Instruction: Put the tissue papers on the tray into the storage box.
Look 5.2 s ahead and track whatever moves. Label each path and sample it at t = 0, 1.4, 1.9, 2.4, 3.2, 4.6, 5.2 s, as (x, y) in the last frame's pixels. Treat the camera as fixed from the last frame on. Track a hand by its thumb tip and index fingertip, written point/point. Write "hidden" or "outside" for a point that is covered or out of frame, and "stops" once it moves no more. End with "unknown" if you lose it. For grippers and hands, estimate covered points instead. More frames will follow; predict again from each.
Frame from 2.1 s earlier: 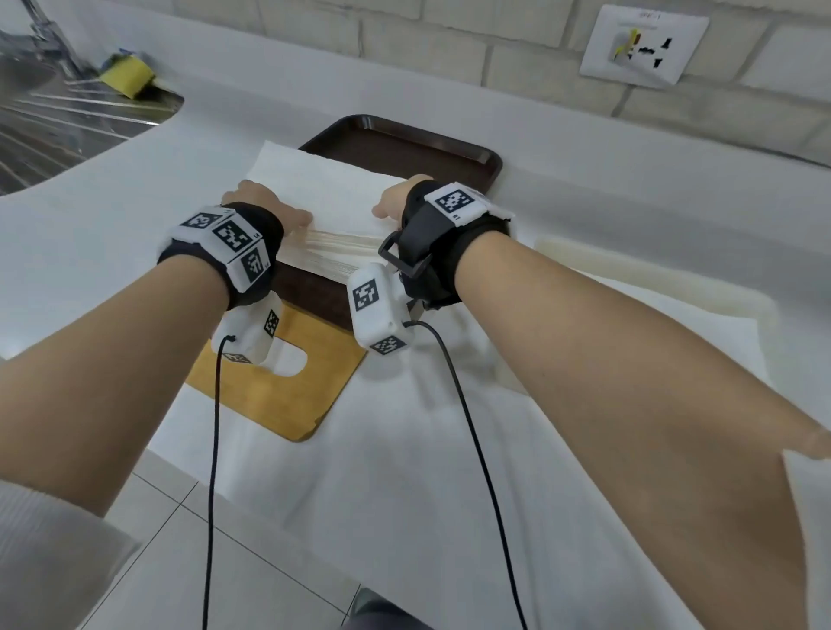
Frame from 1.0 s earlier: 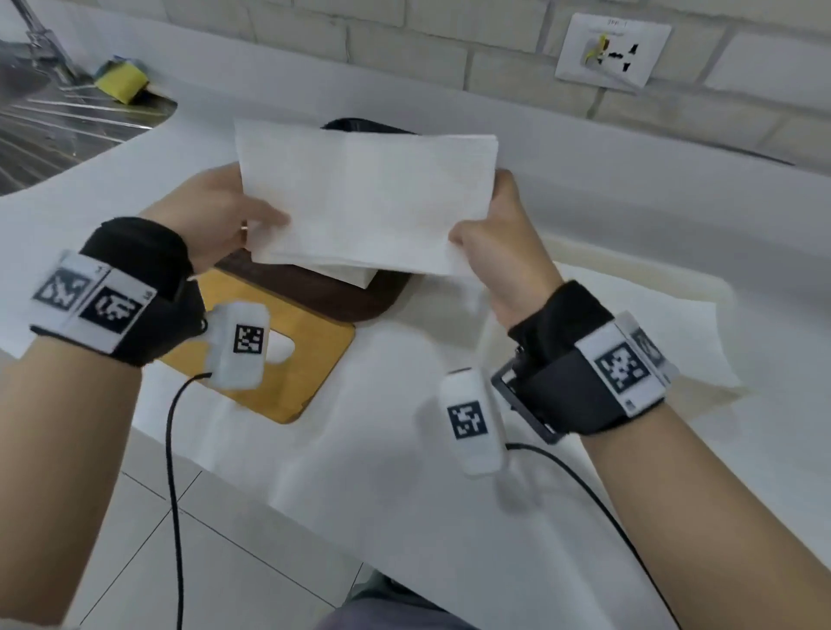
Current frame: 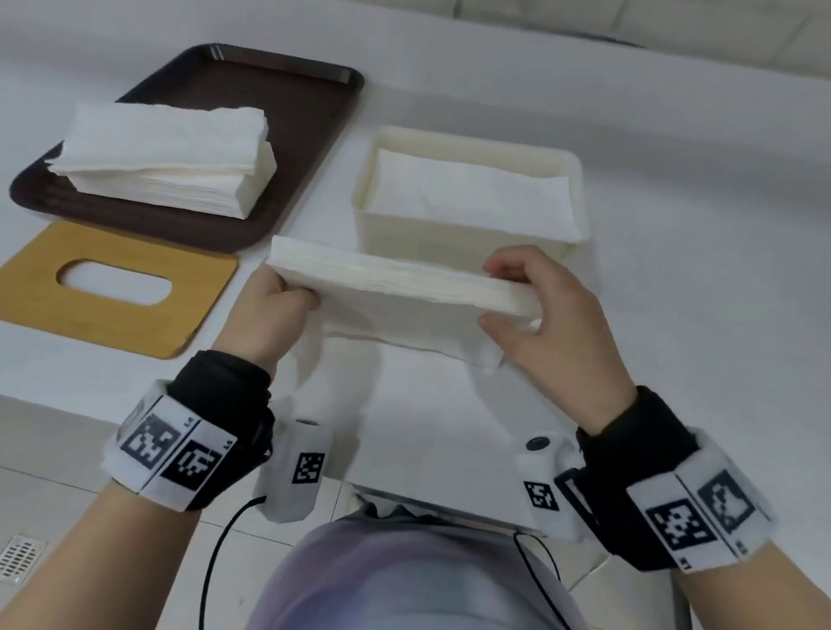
stack of white tissues: (403, 296) (440, 209) (466, 126) (474, 190) (463, 183) (519, 187) (519, 187)
stack of white tissues: (162, 140) (162, 140) (162, 140) (162, 140) (162, 140) (165, 133) (163, 33)
left hand: (313, 297)/(333, 262) (426, 232)/(409, 156) (383, 109)/(316, 29) (413, 188)/(410, 155) (472, 192)/(447, 212) (128, 147)/(70, 141) (58, 42)/(67, 41)
right hand: (479, 315)/(477, 275) (459, 254)/(484, 215) (543, 164)/(598, 119) (564, 179)/(544, 162) (489, 212)/(489, 207) (218, 132)/(228, 138) (232, 105)/(247, 22)

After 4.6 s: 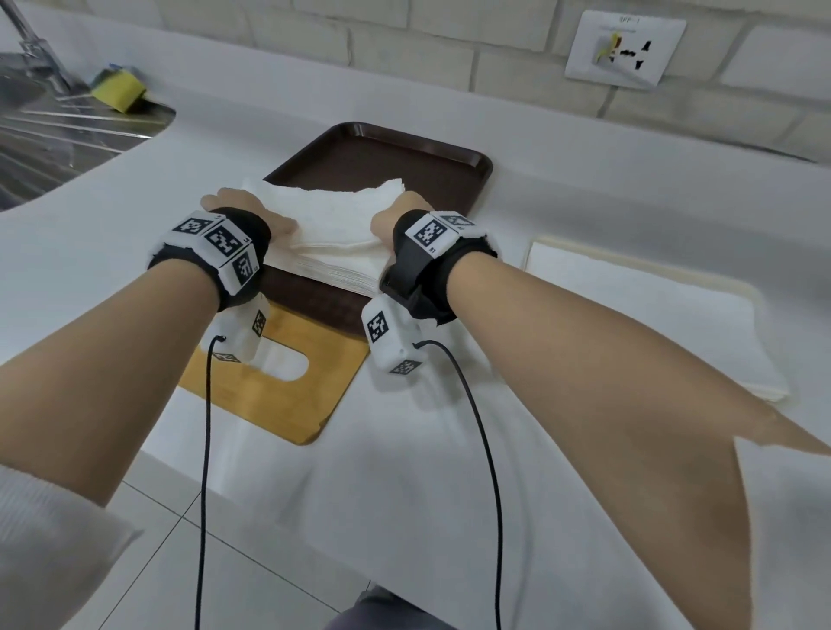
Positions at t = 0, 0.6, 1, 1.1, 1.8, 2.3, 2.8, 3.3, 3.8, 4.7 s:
stack of white tissues: (325, 216) (371, 153) (481, 234) (551, 274) (631, 387) (636, 381) (595, 420) (625, 355) (670, 294) (648, 319)
left hand: (289, 223)/(241, 213) (276, 152)/(281, 150) (433, 193)/(442, 173) (517, 224)/(516, 201) (609, 415)/(584, 347) (585, 389)/(589, 309) (540, 427)/(535, 380) (541, 320)/(561, 291) (592, 267)/(570, 218) (588, 320)/(594, 294)
right hand: (375, 223)/(379, 224) (424, 224)/(447, 147) (555, 299)/(596, 230) (566, 320)/(588, 261) (645, 416)/(698, 398) (704, 386)/(675, 338) (638, 416)/(596, 384) (692, 375)/(708, 350) (757, 299)/(782, 267) (702, 351)/(684, 315)

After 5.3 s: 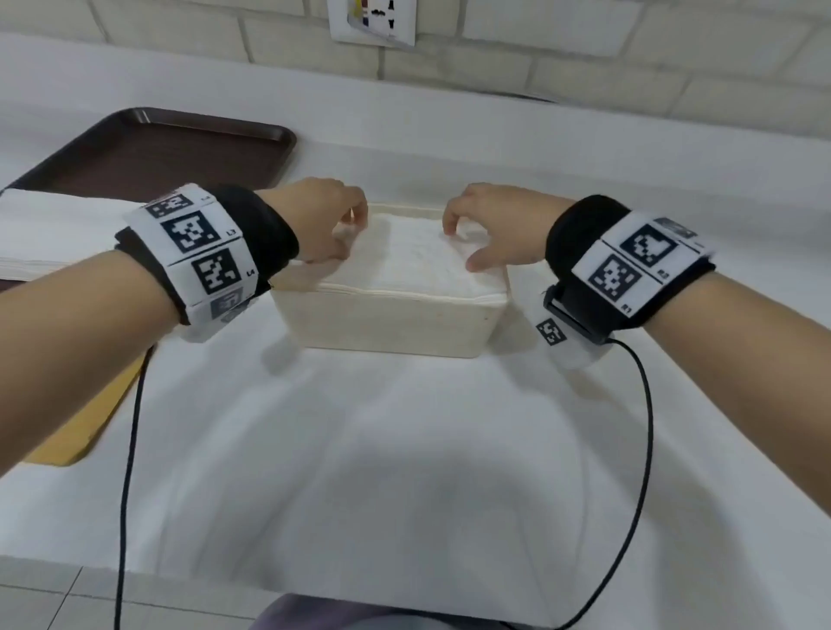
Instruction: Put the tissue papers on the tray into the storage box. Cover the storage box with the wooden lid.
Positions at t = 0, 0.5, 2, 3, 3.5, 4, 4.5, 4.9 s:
stack of white tissues: (403, 255) (406, 259) (377, 252) (323, 262) (323, 262) (331, 262) (435, 263) (436, 259)
wooden lid with oval slot: (78, 422) (78, 422) (78, 422) (78, 422) outside outside (212, 277) (386, 226)
left hand: (349, 244)/(361, 224) (352, 252)/(377, 216) (340, 256)/(338, 257) (136, 350)/(55, 279) (138, 389)/(103, 409) (154, 363)/(92, 421) (340, 202)/(295, 194) (480, 205)/(456, 192)
right hand: (462, 263)/(446, 232) (447, 265)/(442, 219) (435, 278)/(417, 270) (303, 318)/(284, 291) (306, 323)/(284, 286) (316, 321)/(291, 285) (391, 327)/(365, 290) (506, 294)/(472, 257)

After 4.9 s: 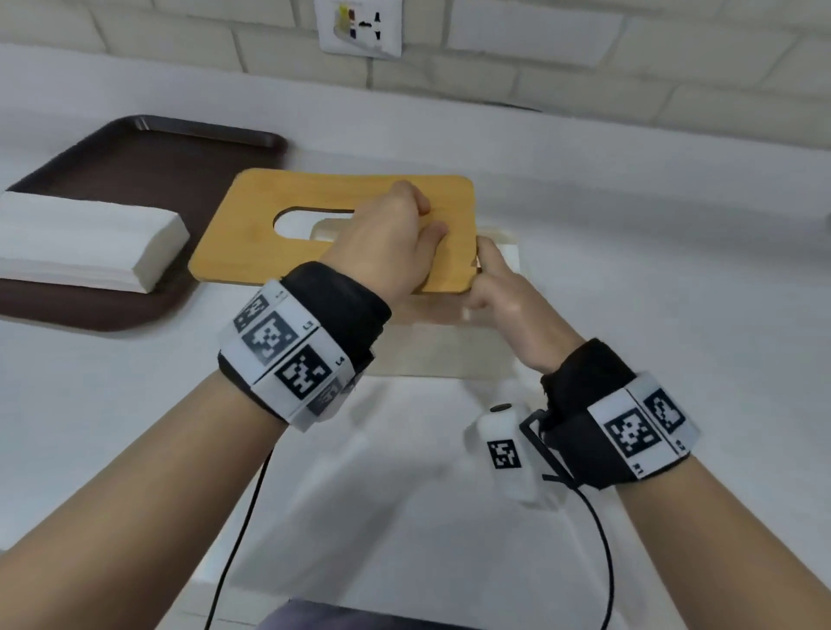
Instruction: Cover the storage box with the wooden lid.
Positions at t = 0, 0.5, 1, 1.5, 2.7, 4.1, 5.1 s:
wooden lid with oval slot: (335, 229) (380, 258) (389, 264) (401, 267) (423, 273) (423, 283) (423, 283)
left hand: (442, 210)/(422, 197) (481, 300)/(436, 211) (343, 356)/(380, 214) (347, 346)/(385, 208) (376, 355)/(384, 216) (396, 262)/(383, 261) (379, 227)/(383, 221)
right hand: (461, 297)/(434, 261) (472, 262)/(481, 225) (497, 265)/(491, 243) (492, 273)/(494, 254) (486, 343)/(488, 235) (450, 268)/(456, 272) (471, 241)/(474, 236)

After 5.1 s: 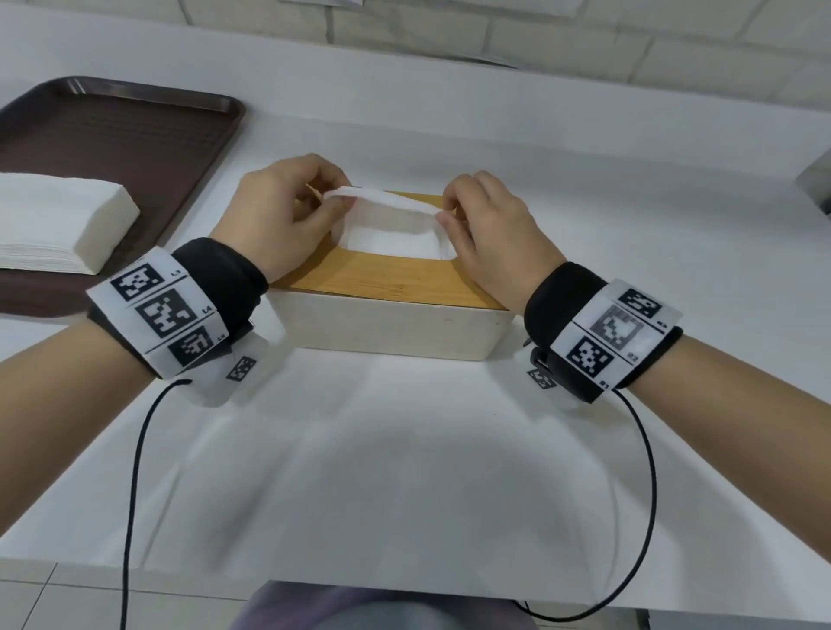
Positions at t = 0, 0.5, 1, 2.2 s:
wooden lid with oval slot: (392, 255) (392, 255) (392, 255) (434, 235)
single white tissue sheet: (390, 223) (397, 222) (429, 202) (435, 204)
left hand: (342, 192)/(347, 186) (326, 179)/(338, 188) (358, 165)/(361, 167) (396, 292)/(363, 171)
right hand: (441, 205)/(445, 200) (460, 213)/(457, 219) (484, 190)/(487, 189) (485, 281)/(513, 195)

